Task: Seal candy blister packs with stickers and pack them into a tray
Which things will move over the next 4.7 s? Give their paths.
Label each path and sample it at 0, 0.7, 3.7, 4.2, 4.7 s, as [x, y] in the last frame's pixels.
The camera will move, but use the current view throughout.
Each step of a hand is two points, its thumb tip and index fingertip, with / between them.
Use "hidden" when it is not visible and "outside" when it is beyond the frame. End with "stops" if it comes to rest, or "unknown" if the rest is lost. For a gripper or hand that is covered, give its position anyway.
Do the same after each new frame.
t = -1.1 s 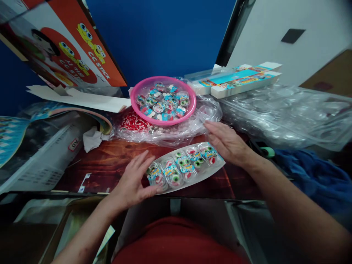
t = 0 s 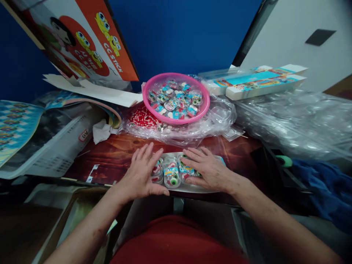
left hand: [169, 198]/[165, 154] [174, 200]/[177, 153] [82, 107]/[89, 109] [45, 88]/[51, 92] outside
right hand: [187, 181]/[179, 162] [192, 195]/[182, 155] unknown

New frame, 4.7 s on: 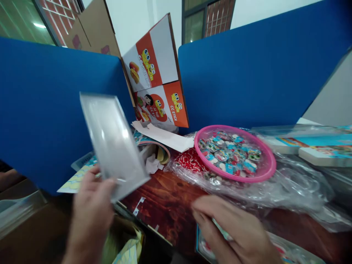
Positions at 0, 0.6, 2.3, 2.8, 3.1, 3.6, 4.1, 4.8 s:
shallow tray of eyeball candy packs: [264, 249] [264, 249] [264, 249] [264, 249] [264, 249] [264, 249] outside outside
clear plastic tray lid: [113, 145] [195, 165] [183, 165] [238, 178] outside [264, 233] [258, 245] [266, 246]
stack of clear plastic lids: [112, 143] [190, 161] [176, 157] [126, 142] [131, 148] stops
left hand: [120, 176]/[114, 165] [205, 206]/[185, 184] [170, 182]/[171, 180] [140, 132]/[139, 134] [199, 197]/[194, 160] [243, 220]/[221, 194] [211, 225]/[201, 211] outside/[225, 224]
right hand: [187, 209]/[180, 204] [189, 192]/[191, 191] [185, 181]/[189, 188] [289, 231]/[302, 242] unknown

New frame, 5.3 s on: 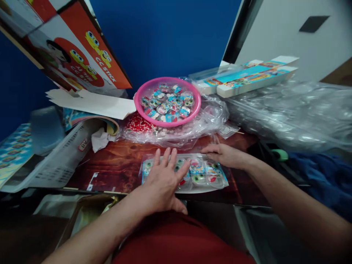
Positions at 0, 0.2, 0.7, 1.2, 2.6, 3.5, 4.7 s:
shallow tray of eyeball candy packs: [185, 173] [186, 171] [187, 171] [185, 172] [182, 172] [183, 173] [178, 171]
clear plastic tray lid: [184, 163] [183, 160] [186, 167] [185, 170] [182, 171] [182, 171] [178, 170]
left hand: [183, 214]/[186, 159] [190, 195]/[191, 151] [186, 184]/[189, 154] [186, 187]/[194, 155] [184, 187]/[198, 160] stops
right hand: [206, 154]/[199, 155] [207, 154]/[199, 155] [216, 163]/[212, 149] [227, 175]/[223, 162] [219, 182]/[216, 169] [226, 181]/[218, 176] [212, 180]/[208, 168]

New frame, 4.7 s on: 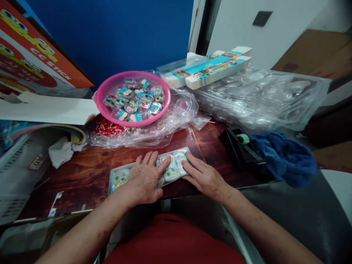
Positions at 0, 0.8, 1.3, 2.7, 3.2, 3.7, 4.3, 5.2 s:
left hand: [159, 189]/[170, 158] [160, 187]/[166, 153] [159, 187]/[165, 152] [159, 190]/[164, 153] [160, 191]/[164, 153] [161, 193]/[162, 154] [161, 194]/[165, 154] [159, 192]/[159, 157]
right hand: [186, 174]/[181, 163] [182, 147]/[177, 140] [176, 140]/[172, 139] [169, 151]/[169, 149] [160, 149]/[167, 151] [177, 156]/[174, 152] [182, 155]/[179, 150] [174, 153]/[175, 149]

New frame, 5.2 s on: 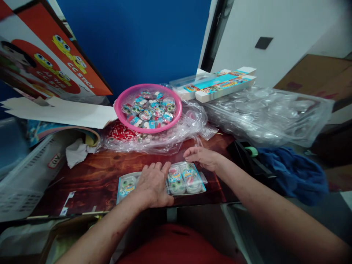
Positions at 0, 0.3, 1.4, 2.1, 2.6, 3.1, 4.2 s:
shallow tray of eyeball candy packs: [162, 183] [162, 184] [162, 183] [161, 185] [159, 184] [160, 186] [156, 188]
clear plastic tray lid: [162, 176] [162, 177] [162, 176] [161, 180] [159, 183] [160, 185] [155, 188]
left hand: [171, 199]/[170, 164] [171, 200]/[173, 160] [174, 200]/[170, 158] [171, 199]/[173, 163] [172, 199]/[173, 165] [174, 202]/[174, 164] [177, 209]/[175, 166]
right hand: [185, 161]/[186, 157] [185, 160]/[183, 155] [180, 159]/[180, 157] [186, 161]/[183, 161] [197, 179]/[190, 165] [200, 183]/[197, 172] [191, 200]/[190, 181]

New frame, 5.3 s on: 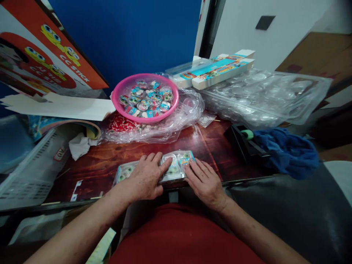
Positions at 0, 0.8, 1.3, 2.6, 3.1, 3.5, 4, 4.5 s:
shallow tray of eyeball candy packs: [157, 171] [154, 171] [153, 170] [153, 172] [144, 176] [150, 172] [151, 171] [153, 170]
clear plastic tray lid: [156, 171] [153, 171] [152, 170] [151, 172] [144, 176] [150, 172] [151, 171] [153, 170]
left hand: [162, 189]/[171, 158] [182, 182]/[180, 149] [180, 181]/[178, 150] [181, 186]/[174, 153] [175, 176]/[176, 157] [173, 174]/[175, 157] stops
right hand: [188, 177]/[183, 168] [189, 176]/[184, 169] [188, 177]/[183, 168] [191, 178]/[180, 170] [189, 180]/[179, 170] [270, 141]/[266, 145] [258, 145]/[259, 146] [259, 143]/[261, 143]

